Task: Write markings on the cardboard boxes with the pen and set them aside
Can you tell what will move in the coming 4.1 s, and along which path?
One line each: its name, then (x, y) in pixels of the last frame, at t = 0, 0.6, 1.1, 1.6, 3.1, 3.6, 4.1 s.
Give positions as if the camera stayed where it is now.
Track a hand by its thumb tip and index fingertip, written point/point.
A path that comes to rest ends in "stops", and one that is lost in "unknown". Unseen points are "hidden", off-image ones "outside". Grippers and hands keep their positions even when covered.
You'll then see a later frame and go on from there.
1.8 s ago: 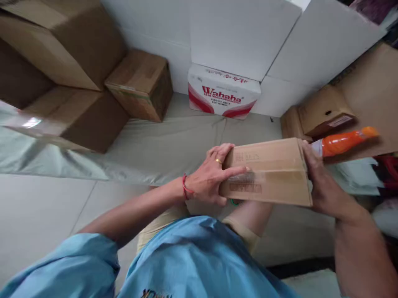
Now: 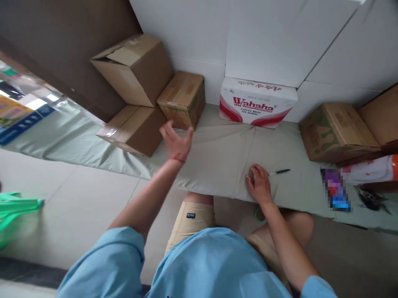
green-print coconut box marked 2422: (182, 100) (184, 99) (187, 118) (242, 151) (233, 148) (247, 154) (258, 171)
left hand: (193, 131)/(175, 121) (192, 102)/(178, 95) (190, 123)/(165, 106) (210, 130)/(208, 122) unknown
right hand: (247, 176)/(248, 169) (254, 174)/(253, 170) (256, 174)/(255, 169) (274, 172)/(268, 163) (257, 191)/(266, 181) (276, 187)/(288, 172) (296, 192)/(300, 174)

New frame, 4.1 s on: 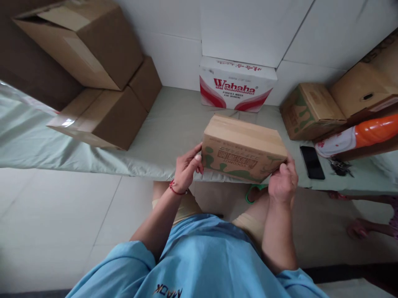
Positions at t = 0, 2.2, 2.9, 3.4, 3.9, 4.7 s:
green-print coconut box marked 2422: (244, 150) (205, 149) (237, 150) (240, 151) (240, 151) (229, 142)
left hand: (198, 155)/(204, 145) (159, 145)/(172, 144) (193, 164)/(192, 142) (218, 200)/(228, 154) (203, 135)/(201, 121) (195, 133)/(198, 133)
right hand: (280, 165)/(282, 148) (210, 187)/(220, 157) (267, 161)/(268, 156) (272, 150)/(263, 154) unknown

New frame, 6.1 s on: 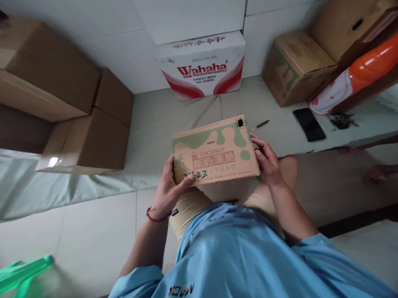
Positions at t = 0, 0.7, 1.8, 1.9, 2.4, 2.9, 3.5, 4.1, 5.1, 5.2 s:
pen with black cap: (260, 125) (254, 129) (260, 116) (260, 116) (260, 116) (259, 116) (260, 117) (260, 116) (266, 119) (265, 119)
left hand: (193, 173)/(179, 152) (230, 138)/(234, 136) (227, 133)/(235, 129) stops
right hand: (255, 152)/(249, 139) (261, 128)/(256, 124) (243, 118)/(245, 120) (245, 117)/(246, 119) (246, 118)/(244, 122) (245, 119)/(243, 122) (247, 121)/(245, 125) (245, 117)/(244, 121) (252, 119)/(250, 122) (252, 119)/(249, 122)

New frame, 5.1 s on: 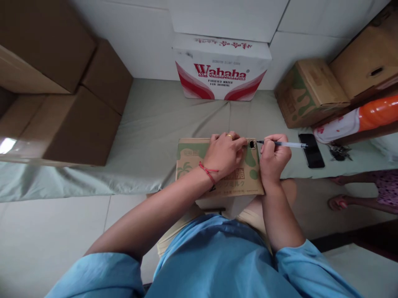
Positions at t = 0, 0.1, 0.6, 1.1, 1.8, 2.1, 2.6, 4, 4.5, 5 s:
pen with black cap: (283, 144) (282, 144) (284, 145) (281, 146) (278, 144) (280, 146) (278, 144) (272, 146) stops
black smartphone: (312, 151) (312, 151) (312, 151) (312, 151) (312, 151) (312, 151) (312, 151) (309, 147) (304, 157) (285, 178)
left hand: (241, 150)/(246, 148) (241, 149)/(246, 148) (241, 149)/(246, 147) (241, 149)/(246, 147) (241, 149)/(246, 148) (241, 149)/(247, 147) (241, 149)/(247, 147) (240, 149)/(241, 143) (239, 147)/(232, 142) (230, 148)/(240, 149)
right hand: (269, 141)/(265, 143) (268, 141)/(264, 142) (269, 142)/(265, 146) (266, 145)/(262, 149) (261, 144)/(257, 148) (265, 145)/(261, 149) (265, 144)/(260, 148) (299, 155)/(321, 155) (294, 161)/(311, 160) (281, 182)/(284, 176)

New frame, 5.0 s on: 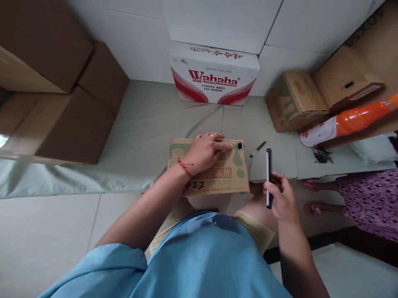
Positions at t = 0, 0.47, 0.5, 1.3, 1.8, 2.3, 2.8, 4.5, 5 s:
green-print coconut box marked 2422: (208, 166) (208, 166) (208, 166) (205, 164) (212, 164) (212, 165) (210, 167) (303, 72) (303, 72)
plain brown cardboard box: (41, 46) (41, 46) (41, 46) (41, 46) (41, 46) (41, 46) (41, 46) (41, 46) (1, 18)
black smartphone: (269, 178) (251, 164) (250, 164) (241, 169) (283, 163) stops
left hand: (220, 149)/(229, 150) (220, 150)/(228, 150) (220, 150)/(227, 151) (221, 150)/(227, 151) (222, 150)/(231, 145) (222, 150)/(229, 141) (220, 148)/(221, 143) (95, 132)/(70, 128) (49, 73)/outside
right hand: (265, 181)/(270, 176) (238, 176)/(261, 167) (237, 175)/(261, 167) (226, 177)/(252, 171) (270, 168)/(290, 166) (277, 161)/(295, 163) (242, 167)/(233, 160) (238, 156)/(242, 144) (242, 146)/(245, 137)

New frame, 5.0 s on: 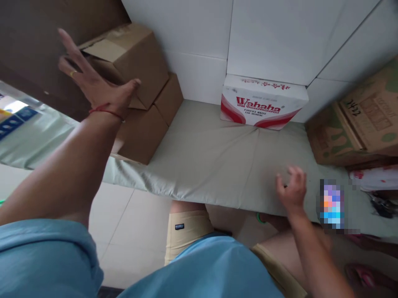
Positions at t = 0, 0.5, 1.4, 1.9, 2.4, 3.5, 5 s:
plain brown cardboard box: (129, 64) (196, 136) (240, 142) (228, 136) (240, 135) (268, 140) (254, 135)
left hand: (145, 98)/(59, 34) (189, 146)/(164, 117) (210, 134)/(217, 137) unknown
right hand: (278, 175)/(283, 166) (279, 174)/(280, 166) (275, 157)/(266, 149) (253, 166)/(259, 149) (265, 161)/(273, 145) (304, 153)/(296, 150) (289, 162)/(283, 148)

